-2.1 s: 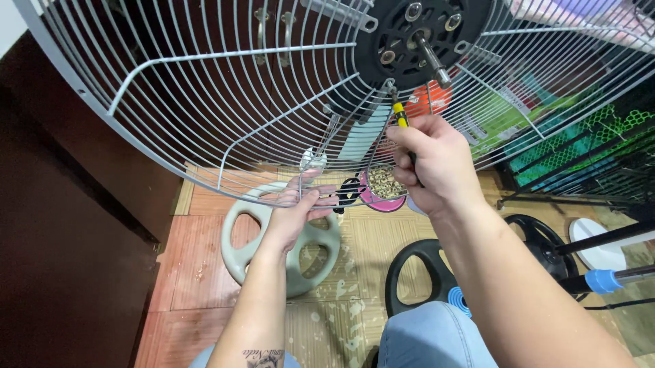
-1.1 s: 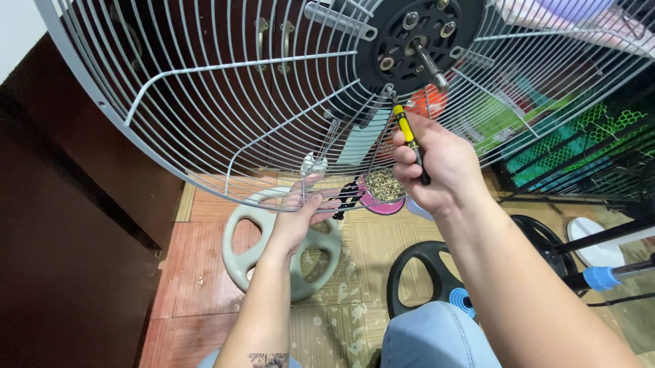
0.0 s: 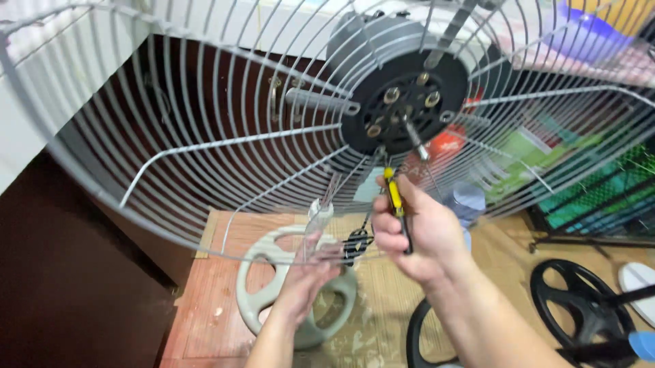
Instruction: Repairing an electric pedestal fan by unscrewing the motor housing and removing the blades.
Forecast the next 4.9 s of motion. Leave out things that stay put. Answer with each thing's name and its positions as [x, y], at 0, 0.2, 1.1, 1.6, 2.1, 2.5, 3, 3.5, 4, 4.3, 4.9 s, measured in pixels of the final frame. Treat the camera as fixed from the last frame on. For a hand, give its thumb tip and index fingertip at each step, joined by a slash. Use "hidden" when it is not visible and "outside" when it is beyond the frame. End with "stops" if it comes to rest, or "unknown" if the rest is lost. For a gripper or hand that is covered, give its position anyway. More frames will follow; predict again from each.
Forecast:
yellow and black screwdriver: [396, 200] [381, 178] [374, 101] [354, 54] [335, 64] [361, 27] [355, 32] outside outside [335, 42] [348, 21]
grey pedestal fan with wire guard: [403, 107] [403, 107] [403, 107] [403, 107] [354, 89] [383, 84] [396, 80] [402, 82] [396, 80] [389, 82] [396, 84]
left hand: [326, 265]/[319, 234] [328, 273]/[331, 259] unknown
right hand: [402, 180]/[388, 185] [384, 167]/[382, 168] [368, 105]/[362, 116] [350, 60]/[360, 61] [326, 61]/[334, 67] [335, 16]/[349, 27] [321, 17]/[346, 32] outside outside [342, 31]/[321, 41] [319, 7]/[323, 16]

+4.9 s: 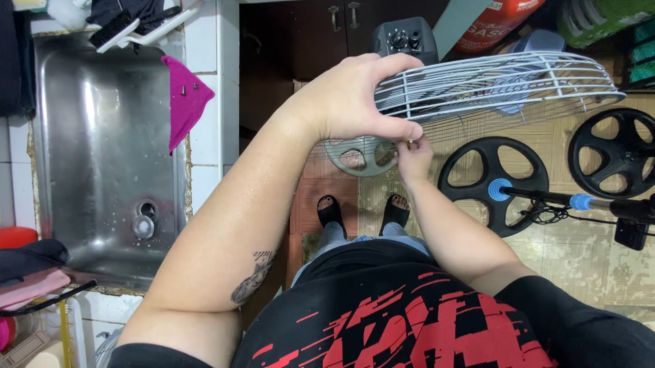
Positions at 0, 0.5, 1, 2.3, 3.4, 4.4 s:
right hand: [402, 136]/[404, 136] [407, 134]/[407, 135] [400, 137]/[406, 134] [404, 137]/[402, 139] [386, 129]/[392, 119] [417, 154]/[420, 154]

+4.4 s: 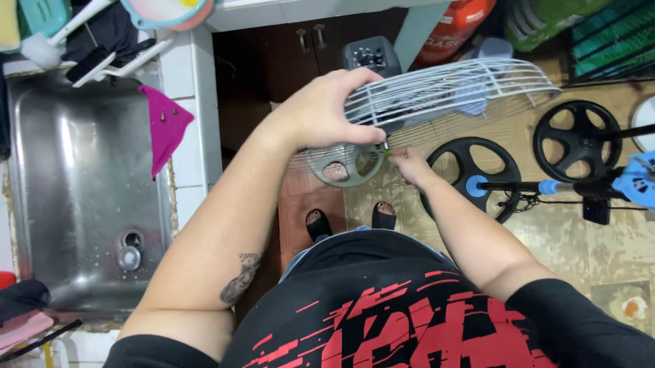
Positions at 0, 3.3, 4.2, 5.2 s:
yellow and black screwdriver: [389, 152] [471, 165] [495, 230] [403, 204]
grey pedestal fan with wire guard: [414, 104] [373, 106] stops
right hand: [393, 156]/[396, 155] [476, 166]/[477, 162] [528, 218]/[534, 205] [424, 213]/[415, 192]

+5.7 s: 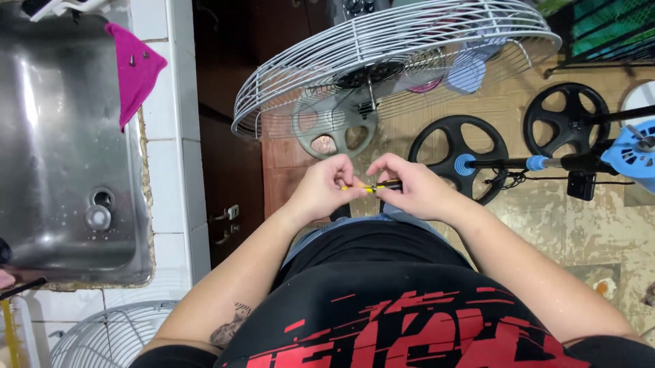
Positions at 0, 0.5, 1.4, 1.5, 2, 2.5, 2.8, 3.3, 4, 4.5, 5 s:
yellow and black screwdriver: [370, 188] [367, 190] [335, 154] [342, 157] [361, 128] [352, 106] [356, 103] [350, 96] [355, 95] [358, 94] [361, 79]
grey pedestal fan with wire guard: [374, 67] [374, 67] [374, 67] [374, 67] [374, 67] [374, 67] [374, 67] [351, 65] [353, 65] [346, 63] [348, 54]
small metal screw: [132, 60] [132, 60] [89, 46] hidden hidden hidden hidden hidden hidden hidden [307, 85]
left hand: [363, 195]/[348, 184] [370, 194]/[357, 184] [95, 55]/[90, 44] [101, 57]/[91, 49] [109, 75]/[111, 78] [258, 161]/[257, 163] [264, 146]/[264, 147] [242, 130]/[238, 129] [238, 128]/[234, 133] [283, 117]/[280, 116] [310, 93]/[303, 90]
right hand: [378, 199]/[370, 179] [375, 196]/[372, 189] [343, 157]/[345, 163] [349, 160]/[351, 165] [362, 134]/[362, 133] [348, 110]/[351, 112] [352, 109]/[352, 109] [348, 101]/[354, 106] [356, 105]/[355, 114] [363, 99]/[364, 101] [361, 83]/[361, 84]

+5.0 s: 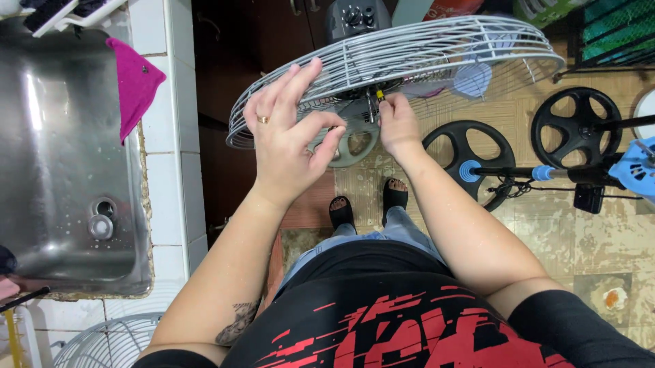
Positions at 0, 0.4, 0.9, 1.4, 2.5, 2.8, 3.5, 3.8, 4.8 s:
yellow and black screwdriver: [381, 97] [374, 95] [401, 92] [388, 93] [387, 101] [387, 104] [422, 132] [422, 134] [399, 122]
grey pedestal fan with wire guard: [374, 80] [371, 75] [377, 77] [376, 76] [380, 76] [381, 71] [350, 98] stops
small metal screw: [341, 127] [341, 130] [344, 132] [342, 134] [351, 142] hidden hidden hidden hidden
left hand: [342, 132]/[336, 129] [343, 134]/[338, 132] [343, 137]/[339, 133] [343, 139]/[339, 135] [348, 149]/[346, 144] [347, 152]/[344, 148] [387, 160]/[384, 154] [382, 119]/[385, 117] [371, 104]/[368, 105]
right hand: [381, 102]/[380, 103] [377, 100]/[370, 103] [394, 92]/[402, 90] [387, 97]/[391, 96] [384, 84]/[382, 99] [382, 81]/[385, 102] [421, 134]/[412, 133] [424, 142]/[424, 143] [397, 130]/[398, 131]

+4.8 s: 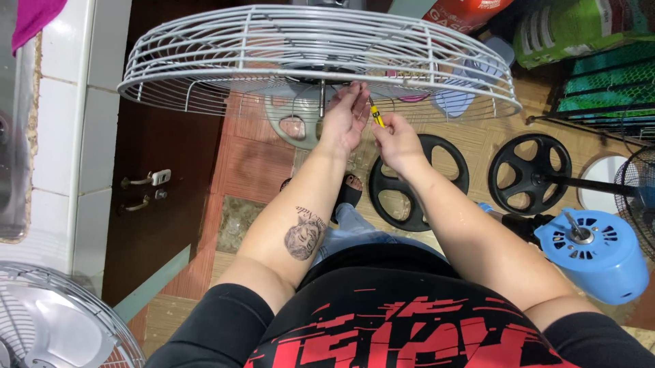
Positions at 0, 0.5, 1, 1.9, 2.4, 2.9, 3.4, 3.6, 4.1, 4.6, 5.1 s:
yellow and black screwdriver: [378, 117] [367, 116] [369, 112] [373, 112] [375, 105] [416, 157] [394, 226] [379, 234] [341, 227] [335, 199] [339, 175]
grey pedestal fan with wire guard: [322, 70] [322, 70] [322, 70] [322, 70] [322, 70] [322, 70] [322, 70] [322, 70] [322, 70] [322, 70] [350, 86]
left hand: [354, 87]/[351, 87] [354, 92]/[352, 86] [357, 89]/[358, 86] [358, 87]/[364, 87] [349, 117]/[335, 109] [286, 133]/[290, 138] [263, 176]/[259, 175] [257, 187]/[250, 188] [269, 168]/[267, 170] [291, 102]/[282, 85] [302, 59]/[302, 62]
right hand: [373, 125]/[374, 126] [366, 126]/[371, 121] [369, 120]/[372, 119] [377, 114]/[372, 118] [378, 118]/[375, 115] [414, 165]/[413, 166] [391, 230]/[392, 227] [377, 242]/[377, 241] [336, 227]/[337, 233] [330, 201]/[328, 203] [334, 175]/[331, 180]

